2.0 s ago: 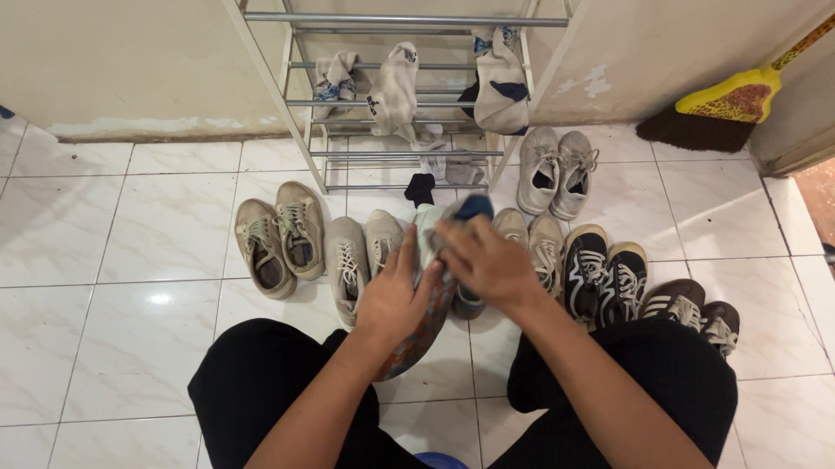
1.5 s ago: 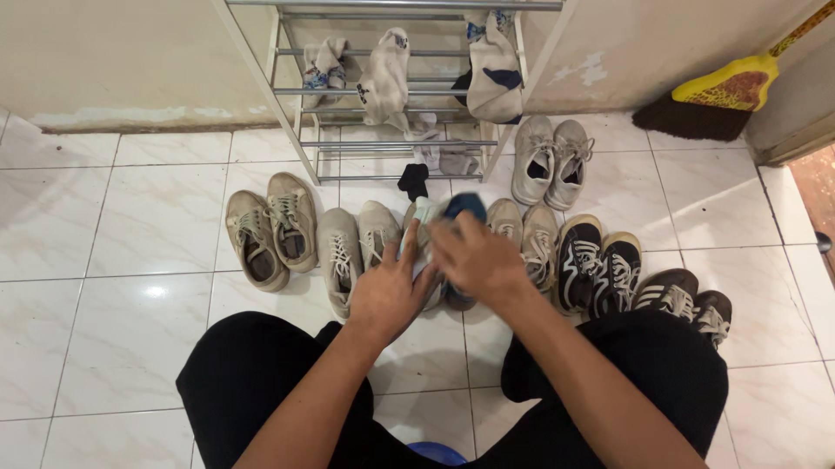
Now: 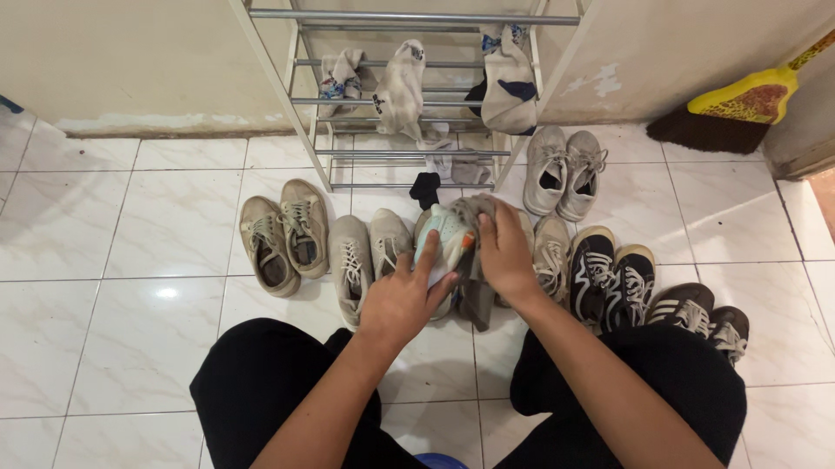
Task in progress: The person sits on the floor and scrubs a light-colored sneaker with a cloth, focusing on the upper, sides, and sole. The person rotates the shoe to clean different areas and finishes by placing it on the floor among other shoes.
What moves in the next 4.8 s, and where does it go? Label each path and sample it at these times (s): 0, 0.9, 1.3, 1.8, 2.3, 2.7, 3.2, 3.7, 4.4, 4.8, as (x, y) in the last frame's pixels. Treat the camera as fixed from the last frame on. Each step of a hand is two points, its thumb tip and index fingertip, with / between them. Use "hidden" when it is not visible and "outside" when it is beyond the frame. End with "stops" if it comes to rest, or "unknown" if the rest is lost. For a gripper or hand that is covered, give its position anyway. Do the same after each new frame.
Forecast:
mint sneaker with orange and blue patterned sole: (441, 258) (439, 259) (422, 262) (449, 291) (392, 252) (443, 283) (396, 256) (445, 272) (419, 267) (439, 279)
gray cleaning cloth: (476, 248) (471, 235) (449, 248) (477, 211) (424, 305) (474, 218) (438, 274) (492, 202) (442, 235) (462, 225)
left hand: (456, 280)/(433, 230) (449, 258)/(423, 212) (406, 223)/(382, 196) (446, 249)/(422, 220) (364, 215)/(341, 192) (434, 249)/(409, 214) (362, 224)/(345, 204) (434, 252)/(418, 211) (396, 235)/(382, 203) (428, 253)/(415, 212)
right hand: (481, 216)/(483, 194) (480, 233)/(483, 202) (447, 281)/(424, 264) (487, 221)/(485, 189) (435, 324)/(421, 296) (477, 230)/(487, 182) (433, 298)/(424, 264) (487, 209)/(495, 177) (441, 267)/(430, 237) (463, 243)/(456, 218)

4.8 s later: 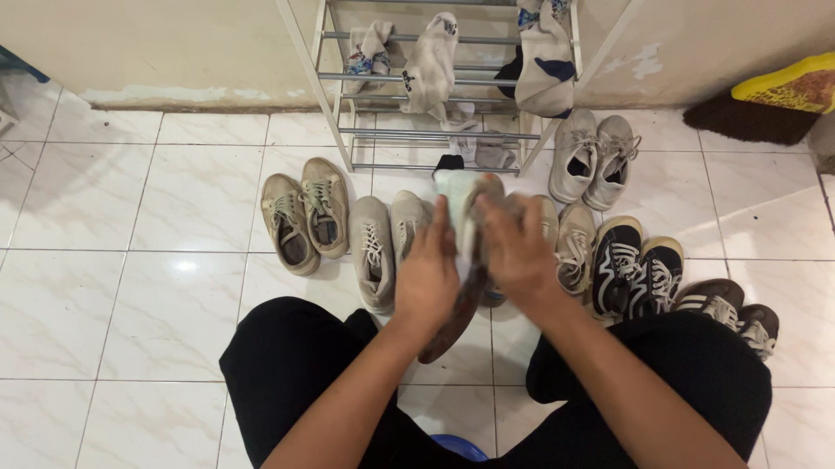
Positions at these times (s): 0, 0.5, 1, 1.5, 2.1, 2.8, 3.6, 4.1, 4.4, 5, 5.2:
mint sneaker with orange and blue patterned sole: (462, 264) (467, 270) (467, 273) (425, 235) (437, 259) (476, 278) (474, 250) (468, 259) (464, 266) (460, 266) (465, 256)
gray cleaning cloth: (488, 211) (499, 219) (497, 211) (488, 258) (460, 236) (505, 199) (484, 225) (491, 216) (474, 235) (477, 222) (487, 212)
left hand: (452, 238)/(440, 196) (454, 237)/(444, 197) (456, 237)/(446, 197) (385, 194)/(378, 164) (412, 212)/(404, 183) (458, 240)/(455, 205) (448, 204)/(442, 167) (457, 239)/(456, 201) (442, 252)/(444, 195) (444, 240)/(444, 190) (453, 235)/(448, 197)
right hand: (487, 229)/(482, 203) (483, 236)/(477, 218) (483, 230)/(488, 198) (485, 248)/(487, 222) (458, 261)/(461, 236) (518, 196)/(525, 178) (493, 241)/(482, 228) (493, 248)/(483, 222) (483, 255)/(465, 240) (484, 257)/(464, 227) (499, 234)/(482, 207)

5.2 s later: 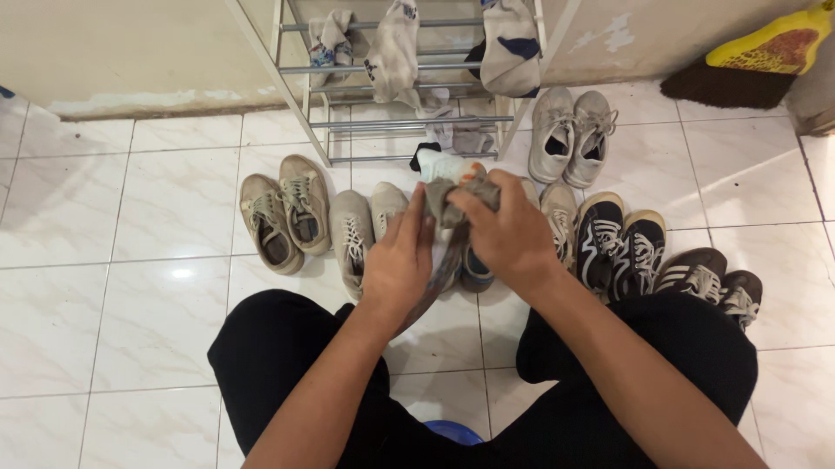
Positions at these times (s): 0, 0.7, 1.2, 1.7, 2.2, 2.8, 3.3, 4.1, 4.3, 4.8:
mint sneaker with orange and blue patterned sole: (442, 245) (436, 231) (432, 247) (409, 222) (444, 262) (421, 243) (442, 250) (453, 253) (428, 242) (414, 233)
gray cleaning cloth: (461, 199) (448, 207) (437, 220) (452, 242) (467, 192) (438, 228) (463, 197) (473, 180) (448, 203) (456, 215)
left hand: (429, 225)/(421, 187) (419, 224)/(410, 179) (411, 216)/(402, 171) (368, 186)/(359, 153) (433, 215)/(412, 188) (391, 193)/(387, 175) (428, 208)/(405, 178) (442, 214)/(413, 180) (415, 194)/(384, 170) (395, 186)/(366, 161)
right hand: (475, 220)/(455, 195) (466, 223)/(441, 197) (460, 238)/(443, 204) (474, 245)/(463, 193) (470, 208)/(485, 165) (457, 251)/(430, 224) (464, 216)/(466, 184) (495, 195)/(480, 157) (461, 242)/(445, 213) (474, 223)/(453, 188)

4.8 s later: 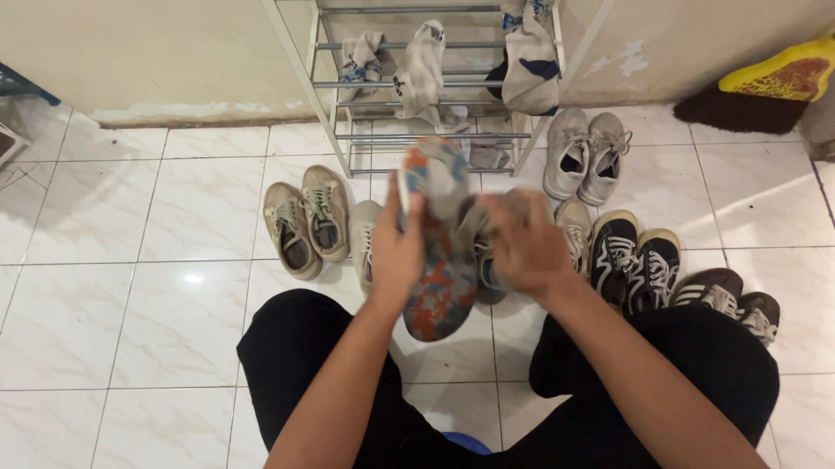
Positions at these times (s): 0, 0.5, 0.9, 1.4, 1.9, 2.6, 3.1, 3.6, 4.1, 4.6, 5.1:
mint sneaker with orange and blue patterned sole: (437, 240) (445, 253) (447, 246) (460, 256) (427, 222) (439, 238) (455, 244) (450, 244) (442, 237) stops
gray cleaning cloth: (478, 224) (466, 225) (480, 237) (498, 222) (450, 290) (462, 227) (500, 204) (467, 223) (490, 204) (456, 221) (488, 216)
left hand: (421, 194)/(393, 169) (439, 198)/(407, 169) (435, 201)/(415, 172) (449, 214)/(425, 186) (409, 192)/(380, 163) (431, 194)/(400, 166) (461, 226)/(400, 174) (430, 206)/(398, 180) (404, 200)/(385, 165) (406, 198)/(379, 164) (402, 201)/(390, 163)
right hand: (495, 233)/(476, 198) (475, 262)/(460, 233) (492, 251)/(484, 229) (506, 249)/(480, 216) (465, 308)/(438, 288) (481, 269)/(451, 238) (523, 205)/(516, 174) (474, 261)/(457, 235) (508, 207)/(502, 171) (471, 256)/(445, 227) (501, 232)/(483, 197)

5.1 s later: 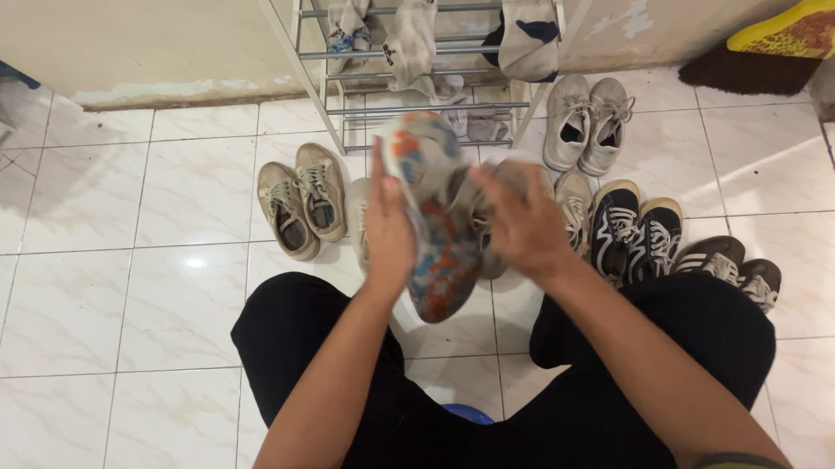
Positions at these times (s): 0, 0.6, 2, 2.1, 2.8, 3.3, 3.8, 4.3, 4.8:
mint sneaker with orange and blue patterned sole: (434, 216) (410, 203) (442, 222) (460, 231) (451, 232) (423, 209) (472, 191) (426, 173) (460, 180)
gray cleaning cloth: (480, 193) (435, 247) (492, 176) (511, 128) (463, 201) (476, 185) (518, 155) (438, 236) (475, 167)
left hand: (390, 179)/(377, 140) (364, 163)/(349, 134) (402, 172)/(392, 143) (433, 188)/(422, 157) (421, 178)/(411, 147) (366, 161)/(365, 133) (454, 195)/(459, 198) (399, 181)/(420, 185) (435, 195)/(446, 188)
right hand: (494, 208)/(474, 173) (463, 267)/(420, 255) (512, 194)/(493, 162) (521, 165)/(520, 128) (466, 232)/(447, 211) (491, 206)/(496, 175) (493, 191)/(515, 165) (462, 265)/(446, 244) (484, 194)/(481, 176)

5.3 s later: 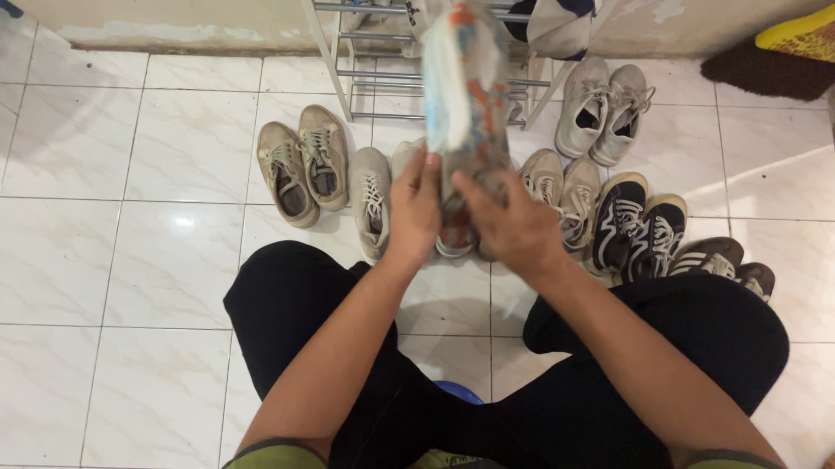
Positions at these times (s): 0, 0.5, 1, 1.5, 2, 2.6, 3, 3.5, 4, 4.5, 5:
mint sneaker with orange and blue patterned sole: (466, 124) (450, 122) (451, 127) (466, 135) (433, 117) (433, 115) (456, 128) (449, 134) (466, 133) (444, 121) (448, 118)
gray cleaning cloth: (476, 176) (461, 210) (465, 204) (478, 166) (450, 218) (459, 204) (496, 155) (485, 187) (495, 149) (468, 200) (463, 190)
left hand: (434, 157)/(437, 136) (423, 149)/(430, 130) (420, 158)/(433, 139) (439, 168)/(444, 151) (398, 148)/(409, 132) (393, 151)/(405, 131) (412, 154)/(425, 138) (402, 153)/(420, 145) (437, 160)/(440, 143) (419, 148)/(420, 130) (427, 151)/(419, 135)
right hand: (478, 207)/(461, 178) (454, 238)/(450, 212) (460, 231)/(448, 200) (473, 187)/(465, 156) (463, 232)/(432, 220) (468, 234)/(446, 203) (495, 179)/(486, 144) (482, 220)/(476, 182) (505, 186)/(486, 141) (485, 238)/(457, 204) (487, 232)/(450, 201)

